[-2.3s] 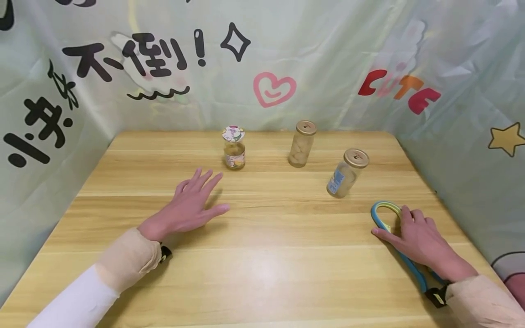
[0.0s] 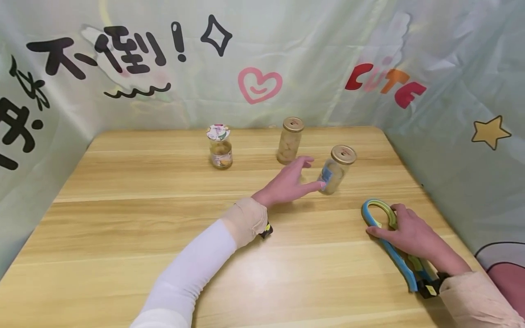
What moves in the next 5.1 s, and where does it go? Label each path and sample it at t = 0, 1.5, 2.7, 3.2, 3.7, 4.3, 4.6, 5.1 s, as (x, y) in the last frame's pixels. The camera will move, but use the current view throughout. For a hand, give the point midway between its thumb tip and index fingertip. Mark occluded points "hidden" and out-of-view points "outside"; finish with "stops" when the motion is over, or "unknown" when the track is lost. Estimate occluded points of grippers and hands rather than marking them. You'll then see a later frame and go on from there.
blue and green jar opener: (393, 242) (393, 233) (395, 205) (397, 196) (390, 194) (374, 196) stops
glass jar with blue label: (336, 171) (340, 172) (340, 187) (341, 191) (346, 198) stops
gold jar lid with white underside: (344, 154) (346, 158) (348, 174) (349, 180) (355, 188) stops
left hand: (324, 171) (352, 170) (354, 189) (354, 194) (360, 204) stops
right hand: (388, 220) (387, 209) (394, 189) (398, 184) (389, 184) (374, 193) (371, 199) (372, 202)

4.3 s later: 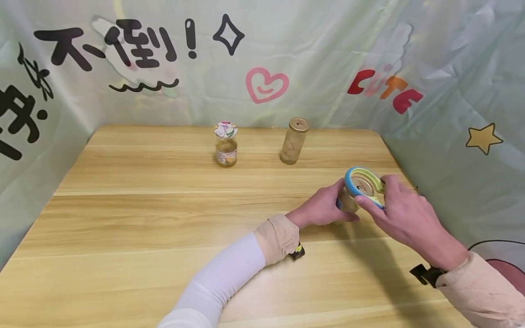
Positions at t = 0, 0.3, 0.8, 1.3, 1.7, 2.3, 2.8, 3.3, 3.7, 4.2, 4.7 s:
right hand: (378, 192) (376, 198) stops

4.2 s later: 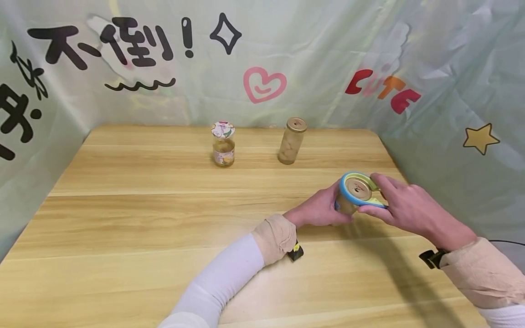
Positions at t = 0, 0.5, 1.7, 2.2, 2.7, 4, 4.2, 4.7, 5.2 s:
blue and green jar opener: (378, 196) (379, 195) (378, 192) (382, 190) (388, 198) (383, 244) (381, 248) (374, 255) (374, 257)
gold jar lid with white underside: (358, 189) (359, 189) (358, 188) (361, 185) (365, 193) (362, 236) (359, 242) (354, 245) (349, 249)
right hand: (372, 199) (371, 200) (370, 195) (375, 194) (380, 203) (374, 245) (371, 251) (363, 255) (367, 251)

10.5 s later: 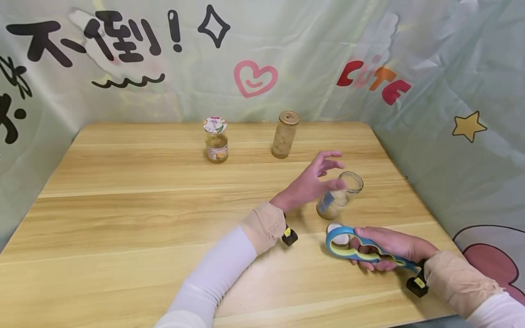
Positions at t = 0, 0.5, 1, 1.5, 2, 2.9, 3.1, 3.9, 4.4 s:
tall glass jar of pale fruit with gold lid: (285, 135) (285, 135) (285, 135) (285, 135) (286, 133) (285, 137) (285, 139) (284, 152) (284, 162)
left hand: (350, 167) (308, 134) (289, 123) (295, 121) (298, 123) (298, 129) (298, 131) (300, 144) (301, 156)
right hand: (361, 248) (363, 248) (363, 251) (363, 255) (364, 259) (367, 260) (367, 260) (369, 264) (367, 255)

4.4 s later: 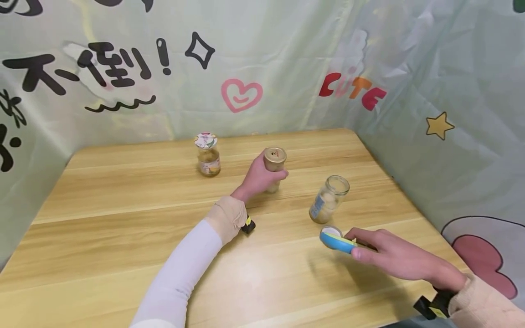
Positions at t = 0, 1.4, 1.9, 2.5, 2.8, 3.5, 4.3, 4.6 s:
blue and green jar opener: (356, 248) (342, 221) (332, 216) (324, 207) (318, 204) (305, 198) stops
tall glass jar of pale fruit with gold lid: (273, 169) (279, 194) (280, 198) (280, 201) stops
left hand: (289, 163) (297, 190) (300, 196) (302, 200) stops
right hand: (355, 252) (333, 221) (322, 217) (318, 208) (312, 204) (302, 203) stops

